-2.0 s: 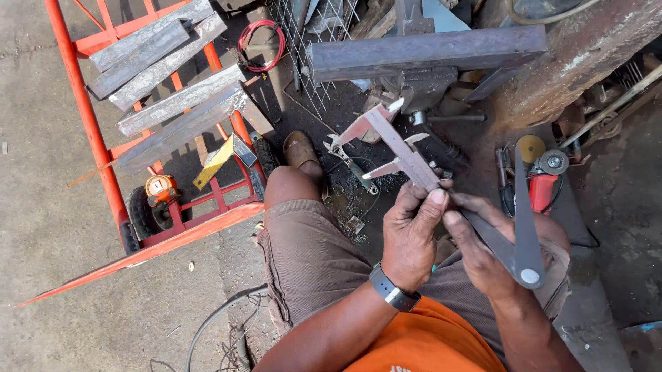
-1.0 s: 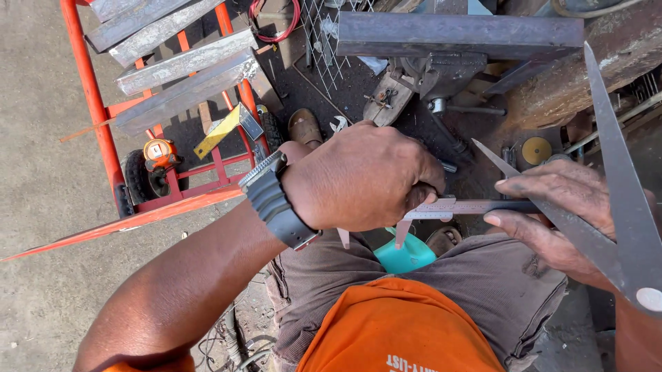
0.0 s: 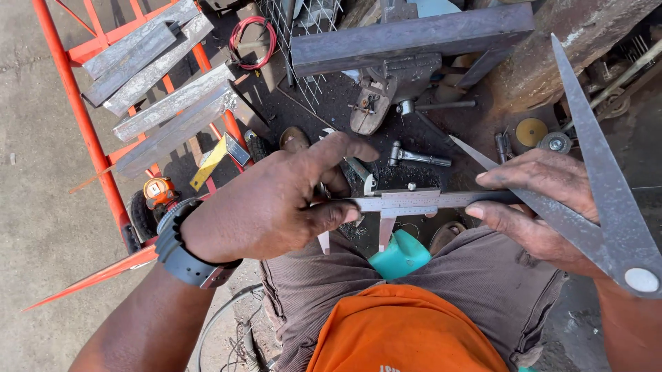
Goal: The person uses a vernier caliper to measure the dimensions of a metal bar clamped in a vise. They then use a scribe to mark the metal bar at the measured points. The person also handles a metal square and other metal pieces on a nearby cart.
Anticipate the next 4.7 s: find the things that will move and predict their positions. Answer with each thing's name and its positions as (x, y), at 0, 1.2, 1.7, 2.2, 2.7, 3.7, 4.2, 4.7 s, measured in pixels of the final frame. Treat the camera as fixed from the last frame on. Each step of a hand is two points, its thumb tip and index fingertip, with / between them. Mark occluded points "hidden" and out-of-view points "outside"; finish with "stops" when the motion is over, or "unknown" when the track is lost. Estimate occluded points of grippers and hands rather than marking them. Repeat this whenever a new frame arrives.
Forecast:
steel vernier caliper: (414, 203) (397, 203) (402, 201) (393, 204) (389, 203) stops
large steel divider (scribe): (605, 217) (567, 253) (560, 263) (559, 264) (558, 266) (555, 265) (554, 260) (557, 248)
left hand: (358, 217)/(374, 165) (303, 216)/(311, 185) (397, 212)/(378, 192) (401, 215)/(344, 210) (405, 213)/(352, 201) (401, 213)/(362, 190) (399, 208)/(361, 191) (397, 207)/(365, 188)
right hand: (483, 217)/(478, 172) (481, 233)/(489, 174) (467, 223)/(476, 177) (470, 229)/(477, 183) (472, 234)/(485, 188) (470, 232)/(474, 181) (472, 232)/(475, 181) (468, 223)/(470, 178)

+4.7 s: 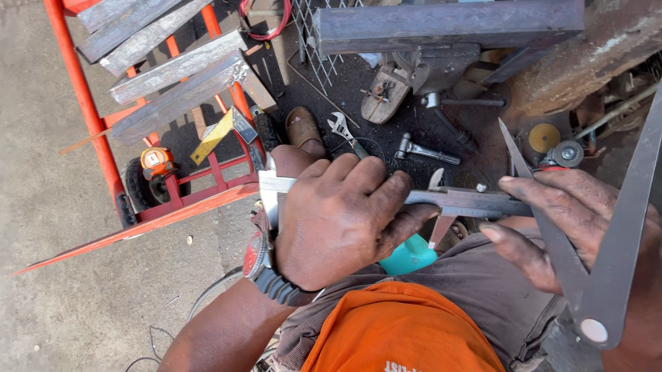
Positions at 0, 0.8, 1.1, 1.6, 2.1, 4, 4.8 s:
steel vernier caliper: (419, 197) (323, 178) (315, 148) (238, 111) hidden (125, 126) (128, 139)
large steel divider (scribe): (600, 269) (521, 216) (503, 213) (334, 176) (301, 111) (331, 143) (279, 109)
left hand: (436, 209)/(400, 185) (408, 224)/(391, 208) (365, 188)/(363, 190) (249, 150)/(269, 133) outside (108, 115)/(99, 127) (128, 130)/(114, 139)
right hand: (498, 230)/(512, 184) (468, 214)/(457, 206) (456, 197)/(455, 194) (296, 154)/(302, 140) (271, 128)/(273, 121) (334, 166)/(332, 156) (260, 107)/(259, 102)

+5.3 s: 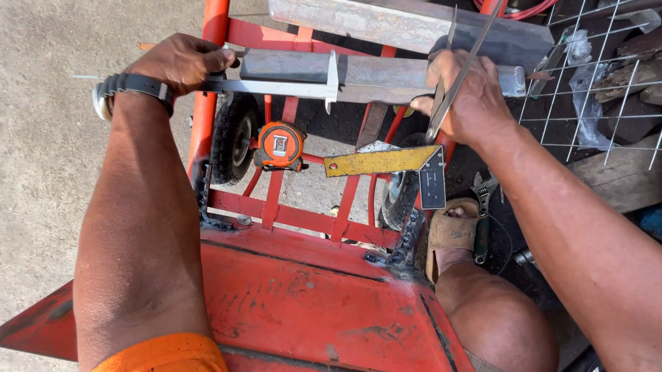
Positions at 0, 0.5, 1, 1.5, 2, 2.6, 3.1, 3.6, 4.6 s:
steel vernier caliper: (233, 86) (240, 75) (225, 100) (243, 75) (240, 73) (239, 89) (238, 84) (235, 89) (220, 30)
large steel divider (scribe): (455, 83) (457, 119) (453, 128) (505, 145) (494, 156) (475, 159) (479, 158) (480, 158) (475, 140)
long grey angle iron piece: (378, 79) (380, 94) (376, 101) (397, 88) (400, 100) (388, 117) (389, 114) (391, 113) (388, 96)
left hand: (236, 56)/(231, 66) (240, 56)/(229, 50) (224, 81)/(212, 73) (250, 54)/(242, 38) (246, 43)/(211, 32) (246, 68)/(226, 61) (233, 79)/(217, 66) (225, 79)/(210, 61) (209, 33)/(187, 4)
right hand: (415, 108)/(434, 82) (413, 125)/(434, 108) (414, 131)/(435, 119) (452, 130)/(482, 124) (441, 136)/(472, 137) (425, 143)/(450, 139) (427, 142)/(456, 138) (428, 140)/(458, 139) (427, 131)/(455, 122)

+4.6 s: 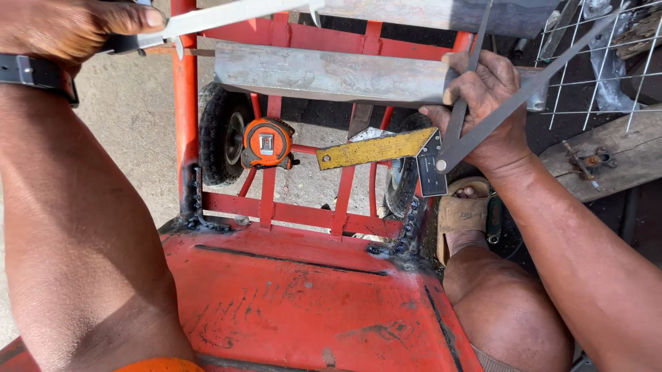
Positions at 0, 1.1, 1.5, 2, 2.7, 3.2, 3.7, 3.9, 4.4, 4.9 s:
steel vernier caliper: (186, 23) hidden outside outside outside outside outside outside outside outside
large steel divider (scribe): (478, 119) outside outside outside outside outside outside outside outside outside
long grey angle iron piece: (378, 79) (342, 67) stops
left hand: (174, 28)/outside (649, 223)/outside unknown
right hand: (424, 113)/(454, 102) outside outside outside outside outside outside outside outside outside

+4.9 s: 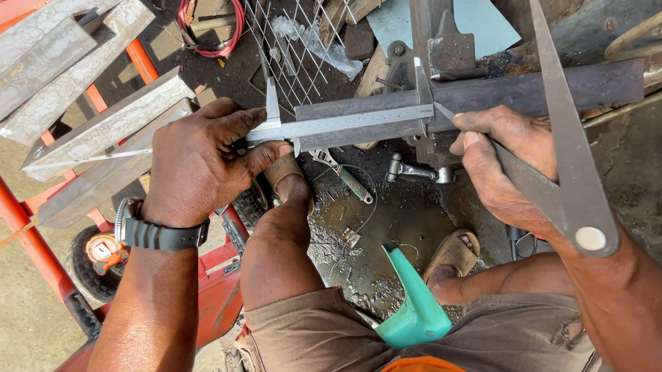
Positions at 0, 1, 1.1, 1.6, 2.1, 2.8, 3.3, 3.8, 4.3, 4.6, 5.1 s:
steel vernier caliper: (294, 129) (293, 130) (293, 128) (292, 129) (290, 135) (226, 337) (466, 308) (485, 339) outside outside outside
large steel divider (scribe): (567, 176) (571, 178) (584, 197) (567, 170) (600, 251) outside outside outside outside outside outside
left hand: (281, 146)/(264, 119) (282, 146)/(264, 120) (281, 147)/(263, 119) (283, 147)/(263, 119) (283, 149)/(264, 123) (280, 365)/(258, 317) outside/(490, 348) outside/(347, 335) outside/(380, 349) outside outside
right hand: (468, 141)/(455, 118) (471, 142)/(457, 135) (479, 170)/(463, 174) (473, 135)/(463, 112) (494, 210)/(474, 215) outside/(547, 340) outside/(526, 365) outside/(580, 365) (551, 359)/(546, 351) outside/(549, 355) outside/(601, 341)

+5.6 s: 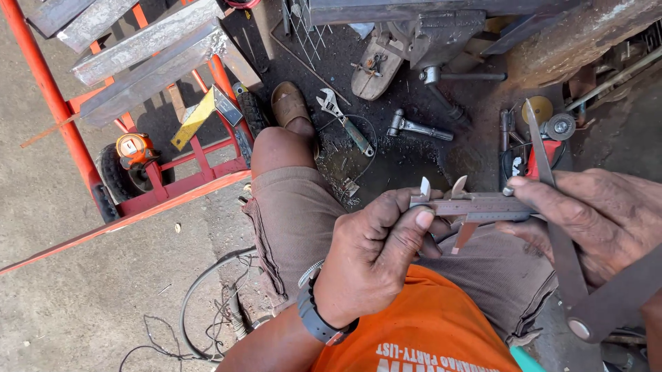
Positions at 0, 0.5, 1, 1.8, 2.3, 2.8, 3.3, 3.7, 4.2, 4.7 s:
steel vernier caliper: (486, 207) (497, 195) (496, 189) (495, 188) (495, 188) (496, 185) stops
left hand: (425, 217)/(437, 203) (438, 210)/(447, 183) (446, 205)/(440, 189) (449, 202)/(431, 195) (449, 198)/(433, 196) (447, 197)/(434, 188) (450, 194)/(437, 183) stops
right hand: (514, 241)/(517, 181) (516, 219)/(553, 170) (512, 219)/(546, 166) (513, 222)/(563, 175) (532, 220)/(565, 175) (536, 222)/(562, 172) (533, 222)/(553, 183) (540, 218)/(534, 184) (533, 213)/(570, 173) (532, 210)/(550, 175)

